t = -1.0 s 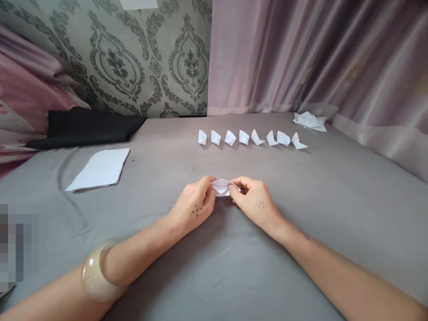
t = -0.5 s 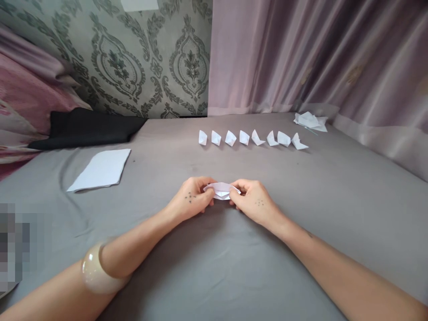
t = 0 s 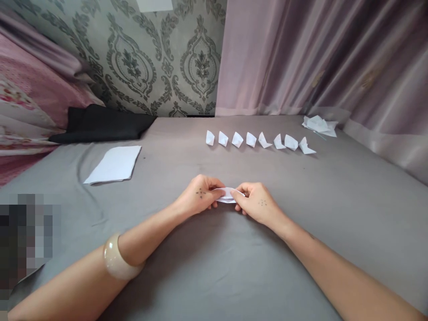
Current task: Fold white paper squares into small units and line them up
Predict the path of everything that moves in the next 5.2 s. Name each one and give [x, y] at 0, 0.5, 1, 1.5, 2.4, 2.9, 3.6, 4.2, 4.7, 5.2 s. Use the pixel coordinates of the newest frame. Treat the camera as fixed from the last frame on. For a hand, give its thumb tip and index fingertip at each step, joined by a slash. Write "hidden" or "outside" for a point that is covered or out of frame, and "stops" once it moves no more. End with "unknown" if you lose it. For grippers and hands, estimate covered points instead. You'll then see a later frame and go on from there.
folded white paper boat: [228, 195] [226, 200] [231, 183] [231, 187] [224, 184] [221, 178] [217, 173] [213, 171] [195, 143] [198, 137]
left hand: [225, 192]/[227, 195] [226, 191]/[227, 188] [232, 182]/[235, 186] [233, 184]/[230, 192] [226, 180]/[223, 191] [221, 175]/[222, 179] [215, 174]/[215, 166] [209, 157]/[211, 163] [182, 149]/[186, 156] [184, 151]/[187, 155]
right hand: [232, 193]/[233, 200] [229, 194]/[226, 201] [236, 182]/[231, 188] [236, 186]/[234, 194] [228, 182]/[226, 189] [231, 179]/[230, 172] [223, 187]/[216, 186] [219, 185]/[212, 185] [195, 153]/[194, 155] [199, 145]/[197, 145]

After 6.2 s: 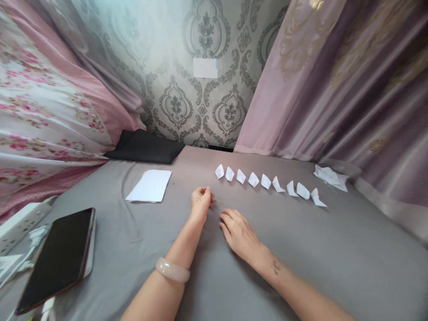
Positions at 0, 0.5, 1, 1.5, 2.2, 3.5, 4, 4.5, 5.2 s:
left hand: [211, 187]/[211, 190] [212, 191]/[212, 194] [215, 198]/[214, 199] [190, 199]/[186, 199] [189, 202]/[192, 202] unknown
right hand: [222, 223]/[218, 222] [245, 254]/[236, 245] [246, 257]/[236, 249] [247, 258]/[237, 250] [243, 255]/[236, 245] stops

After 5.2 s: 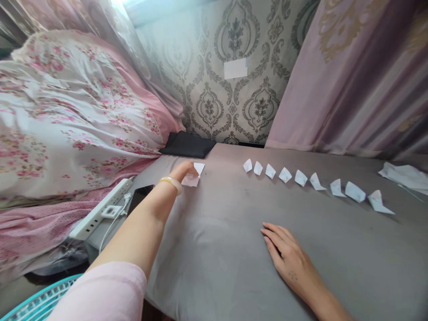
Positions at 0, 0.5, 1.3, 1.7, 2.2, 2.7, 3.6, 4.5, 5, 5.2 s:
white paper square: [195, 175] [195, 175] [185, 161] [266, 212] [268, 227] [266, 221] [272, 222] [276, 222] [282, 223] [284, 220]
left hand: [197, 174]/[194, 172] [196, 173]/[193, 170] [193, 160]/[191, 160] [272, 209]/[271, 209] [258, 196]/[266, 212] [262, 206]/[256, 213] [246, 203]/[247, 203] [269, 233]/[264, 209] [270, 245]/[269, 238] [271, 239]/[266, 240]
right hand: [267, 241]/[261, 232] [267, 240]/[261, 232] [268, 240]/[260, 232] [301, 216]/[276, 220] [283, 223]/[283, 224] [278, 212]/[279, 215] [288, 217]/[290, 218] [275, 227]/[274, 210] [298, 237]/[286, 232] [291, 259]/[285, 234]

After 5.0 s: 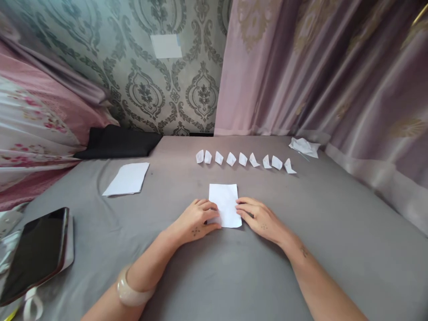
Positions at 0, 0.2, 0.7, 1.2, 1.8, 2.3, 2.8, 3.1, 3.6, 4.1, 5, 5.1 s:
white paper square: [224, 205] [224, 202] [221, 197] [223, 202] [225, 202] [222, 203] [223, 203] [224, 204] [222, 198] [223, 204] [225, 203] [226, 201]
left hand: [221, 226]/[220, 219] [220, 221]/[217, 223] [213, 210]/[220, 204] [208, 214]/[221, 210] [215, 205]/[211, 215] [213, 203]/[207, 212] [213, 204]/[206, 213] [213, 204]/[214, 200] [226, 225]/[232, 208] [220, 219]/[219, 214] [209, 208]/[221, 204] [210, 209]/[224, 202]
right hand: [241, 210]/[234, 209] [237, 231]/[232, 211] [242, 212]/[230, 206] [247, 217]/[228, 206] [237, 205]/[237, 215] [234, 201]/[240, 213] [235, 202]/[241, 212] [237, 203]/[234, 197] [226, 216]/[222, 197] [234, 198]/[232, 195] [235, 203]/[239, 206] [236, 201]/[240, 202]

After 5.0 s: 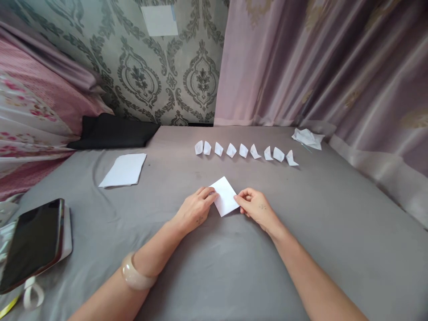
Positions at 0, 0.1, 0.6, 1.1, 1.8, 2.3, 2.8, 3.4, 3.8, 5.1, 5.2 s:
left hand: [208, 201]/[220, 197] [209, 201]/[223, 195] [213, 202]/[221, 196] [213, 201]/[220, 200] [216, 200]/[215, 205] [214, 194]/[211, 204] [213, 194]/[210, 205] [213, 195]/[210, 204] [213, 195]/[210, 204] [207, 215]/[214, 206] [207, 214]/[214, 205]
right hand: [234, 196]/[239, 199] [235, 194]/[239, 195] [226, 204]/[229, 191] [235, 202]/[219, 195] [230, 197]/[230, 204] [228, 192]/[233, 201] [228, 192]/[235, 202] [228, 192]/[235, 202] [228, 192]/[234, 202] [211, 221]/[215, 201] [214, 219]/[219, 201]

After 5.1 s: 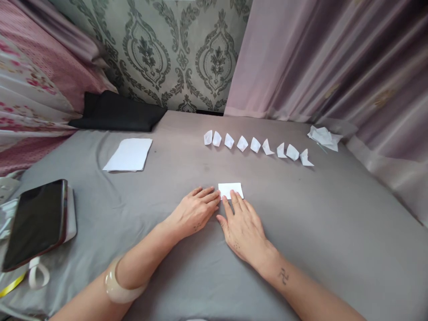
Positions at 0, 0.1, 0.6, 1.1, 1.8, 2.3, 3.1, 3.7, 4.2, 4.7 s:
white paper square: [231, 191] [231, 191] [231, 191] [232, 188] [224, 185] [221, 183] stops
left hand: [216, 210]/[223, 201] [216, 209]/[223, 201] [217, 203]/[219, 205] [225, 197]/[226, 195] [210, 199]/[218, 186] [216, 198]/[221, 196] [217, 191]/[218, 194] [218, 190]/[217, 193] [216, 190]/[216, 192] [216, 191]/[227, 188]
right hand: [220, 216]/[224, 196] [223, 214]/[228, 196] [239, 202]/[241, 199] [240, 197]/[246, 189] [237, 197]/[229, 197] [232, 196]/[227, 192] [232, 188]/[231, 191] [232, 187]/[232, 190] stops

